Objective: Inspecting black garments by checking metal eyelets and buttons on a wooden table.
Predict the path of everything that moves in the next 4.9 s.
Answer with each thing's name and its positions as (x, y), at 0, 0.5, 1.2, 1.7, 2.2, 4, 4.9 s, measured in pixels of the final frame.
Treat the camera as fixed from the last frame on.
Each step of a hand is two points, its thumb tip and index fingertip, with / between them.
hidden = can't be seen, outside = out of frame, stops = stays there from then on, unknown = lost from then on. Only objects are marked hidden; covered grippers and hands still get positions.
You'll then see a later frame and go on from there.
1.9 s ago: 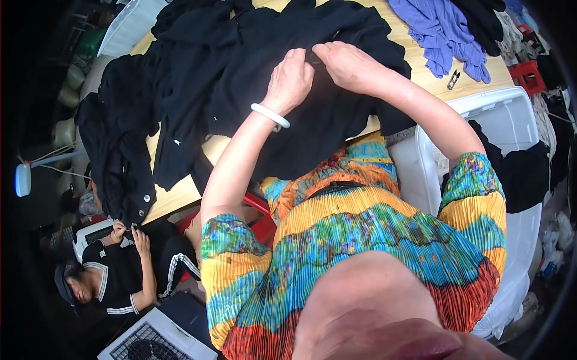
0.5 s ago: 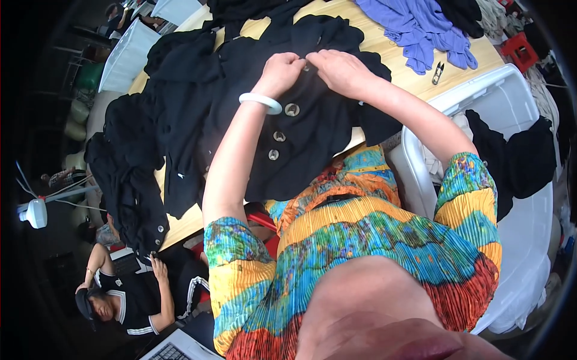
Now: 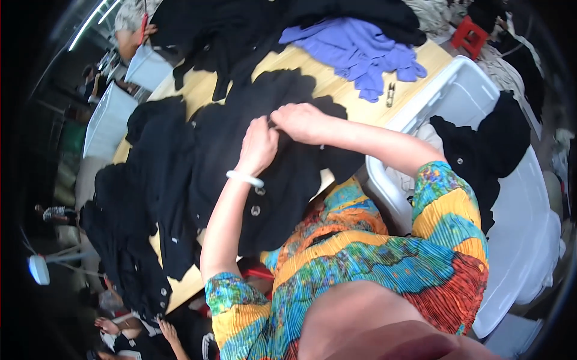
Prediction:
black buttoned garment: (270, 162) (268, 170) (273, 171) (271, 171) (268, 172) (428, 137) hidden
left hand: (272, 127)/(268, 120) (265, 127)/(267, 119) (298, 117)/(289, 103) (285, 95)/(284, 97) (288, 100)/(283, 100) (284, 219)/(284, 215) (188, 226)/(163, 226)
right hand: (283, 124)/(283, 120) (284, 121)/(280, 117) (309, 131)/(310, 124) (305, 106)/(297, 99) (305, 106)/(295, 95) (528, 71)/(510, 57) (347, 100)/(337, 86)

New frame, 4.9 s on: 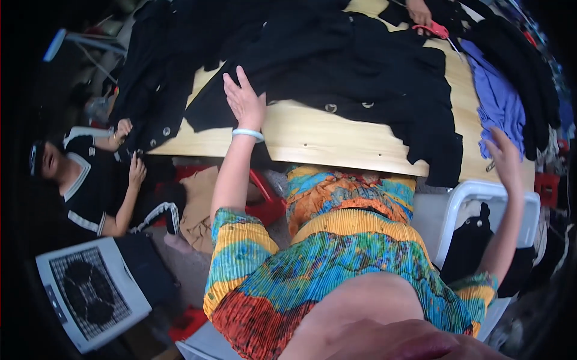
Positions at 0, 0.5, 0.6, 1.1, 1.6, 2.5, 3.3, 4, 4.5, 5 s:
black buttoned garment: (361, 72) (361, 72) (361, 72) (350, 67) (362, 71) (372, 110) (363, 126) (379, 120) (370, 125) (369, 125)
black garment with white tag: (252, 58) (220, 50) (223, 38) (296, 32) stops
left hand: (261, 90)/(240, 68) (193, 15)/(197, 4) outside (265, 54)/(266, 44) (299, 38)/(304, 24) (296, 74)/(295, 67) (325, 117)/(319, 104) (348, 130)/(356, 129) (348, 138)/(361, 123) (351, 143)/(359, 132)
right hand: (490, 144)/(492, 128) (360, 103)/(355, 70) (361, 102)/(357, 72) (385, 88)/(371, 70) (411, 89)/(409, 60) (462, 87)/(453, 62) (385, 120)/(384, 109) (376, 147)/(380, 133) (374, 146)/(378, 129) (380, 144)/(367, 125)

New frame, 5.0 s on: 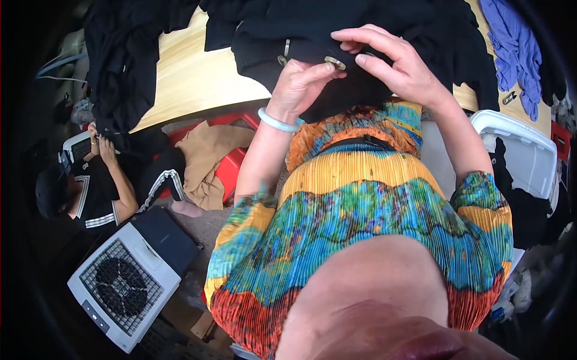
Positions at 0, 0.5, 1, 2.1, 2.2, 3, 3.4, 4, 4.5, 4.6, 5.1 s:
black buttoned garment: (347, 40) (356, 43) (355, 54) (347, 51) (345, 50) (357, 47) (358, 47) (364, 27) (374, 25) stops
left hand: (326, 64)/(335, 50) (347, 58)/(353, 66) (316, 73)/(304, 77) (266, 44)/(271, 45) (261, 47)/(266, 47) (272, 35)/(280, 39) (281, 41)/(290, 46) (285, 45)/(293, 63) (295, 41)/(295, 55) (294, 39)/(296, 51) (305, 62)/(303, 59)
right hand: (361, 60)/(337, 38) (364, 48)/(361, 43) (373, 63)/(372, 60) (407, 17)/(402, 10) (418, 0)/outside (329, 125)/(323, 119) (310, 61)/(304, 52) (312, 92)/(310, 83) (308, 57)/(307, 48) stops

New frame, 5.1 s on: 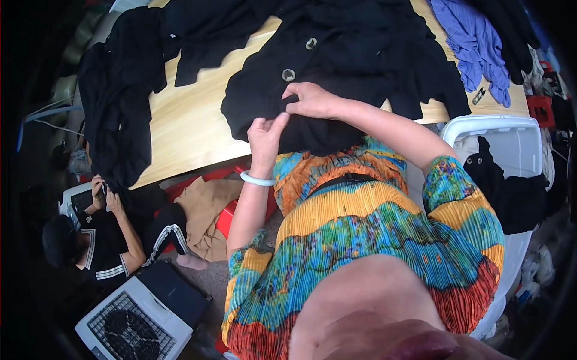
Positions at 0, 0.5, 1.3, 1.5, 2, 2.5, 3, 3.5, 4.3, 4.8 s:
black buttoned garment: (338, 67) (337, 72) (334, 79) (331, 83) (328, 81) (322, 66) (325, 74) (307, 77) (338, 74) (340, 79)
left hand: (283, 115)/(281, 112) (279, 122)/(274, 111) (273, 132)/(272, 121) (274, 131)/(268, 121) (187, 105)/(195, 96) (147, 101)/(159, 85) (212, 129)/(218, 124) (221, 129)/(214, 132) (330, 66)/(333, 55) (314, 73)/(315, 64)
right hand: (288, 109)/(286, 98) (283, 115)/(282, 109) (286, 122)/(285, 124) (282, 122)/(283, 126) (291, 119)/(293, 105) (443, 37)/(442, 27) (381, 46)/(383, 40) (333, 19)/(324, 11) (371, 63)/(372, 56) (376, 86)/(371, 95)

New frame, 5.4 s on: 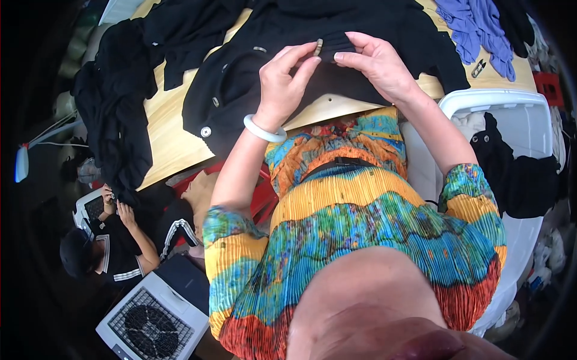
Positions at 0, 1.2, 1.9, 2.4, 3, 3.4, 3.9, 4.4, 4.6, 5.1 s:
black buttoned garment: (320, 58) (310, 59) (337, 51) (322, 54) (321, 56) (319, 58) stops
small metal thread snips: (478, 68) (478, 68) (481, 75) (483, 79) (441, 60) (343, 41) (330, 42) (328, 43) (347, 40) (333, 47)
left hand: (317, 60)/(317, 44) (319, 47)/(313, 47) (312, 46)/(309, 50) (310, 44)/(310, 52) (316, 35)/(319, 42) (317, 38)/(320, 44) (316, 46)/(318, 52) (305, 47)/(306, 52) (295, 45)/(300, 53) (304, 45)/(310, 51)
right hand: (339, 56)/(331, 46) (330, 51)/(330, 38) (473, 56)/(484, 61) (480, 64)/(482, 71) (394, 35)/(374, 27) (345, 48)/(341, 35) (336, 47)/(333, 34) (333, 49)/(334, 39) (348, 48)/(349, 39) (339, 55)/(339, 43)

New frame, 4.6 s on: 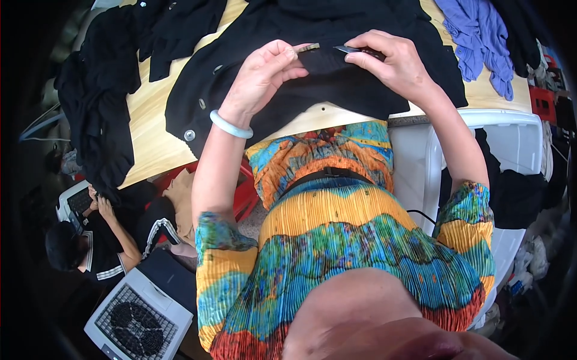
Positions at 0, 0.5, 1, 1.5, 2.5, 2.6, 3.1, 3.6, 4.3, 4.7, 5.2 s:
black buttoned garment: (316, 63) (313, 65) (311, 62) (317, 60) (319, 60) (318, 62) (321, 65) (304, 66) (294, 72) (275, 73) (262, 72)
small metal thread snips: (353, 50) (338, 57) (323, 45) (317, 44) hidden hidden hidden hidden (478, 88) stops
left hand: (293, 49)/(298, 57) (304, 49)/(310, 56) (299, 44)/(305, 48) (303, 43)/(306, 43) (284, 52)/(288, 43) (286, 52)/(291, 41) (312, 58)/(314, 46) (253, 56)/(258, 66) (262, 62)/(265, 70) (262, 72)/(264, 80) (260, 84)/(264, 79)
right hand: (351, 58)/(353, 47) (341, 65)/(342, 51) (333, 53)/(332, 37) (328, 50)/(327, 36) (467, 44)/(474, 44) (476, 60)/(484, 63) (483, 66)/(488, 67) (484, 67)/(492, 70) (278, 58)/(275, 52) (272, 62)/(267, 54) (265, 66)/(259, 61)

